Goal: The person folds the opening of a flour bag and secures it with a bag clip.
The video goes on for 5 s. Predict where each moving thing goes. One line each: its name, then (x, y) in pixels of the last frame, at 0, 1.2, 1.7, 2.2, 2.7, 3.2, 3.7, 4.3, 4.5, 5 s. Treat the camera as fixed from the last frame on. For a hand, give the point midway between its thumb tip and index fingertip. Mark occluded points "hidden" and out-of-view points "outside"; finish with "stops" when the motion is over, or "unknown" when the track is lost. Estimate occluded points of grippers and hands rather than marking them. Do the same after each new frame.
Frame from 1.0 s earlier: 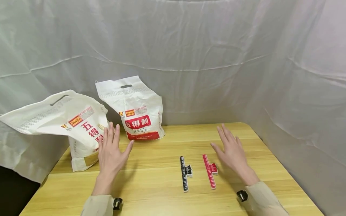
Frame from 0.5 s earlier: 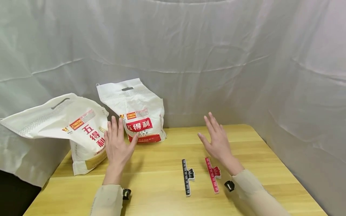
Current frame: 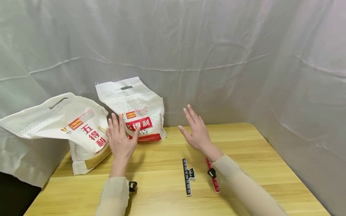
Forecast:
white flour bag with red label and red base: (137, 111) (137, 111) (138, 110) (137, 110) (137, 110) (142, 110) (150, 110) (162, 109) (166, 109) (179, 109)
left hand: (131, 121) (132, 120) (133, 120) (133, 121) (133, 120) (138, 121) (147, 120) (158, 120) (163, 120) (175, 120)
right hand: (183, 118) (155, 120) (154, 121) (154, 121) (154, 121) (160, 120) (168, 120) (179, 120) (184, 119) (196, 119)

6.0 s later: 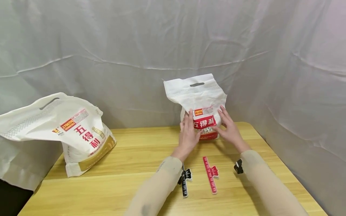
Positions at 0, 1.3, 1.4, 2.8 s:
white flour bag with red label and red base: (202, 108) (209, 108) stops
left hand: (197, 120) (204, 117) (203, 116) (212, 83)
right hand: (217, 118) (225, 116) (228, 115) (240, 94)

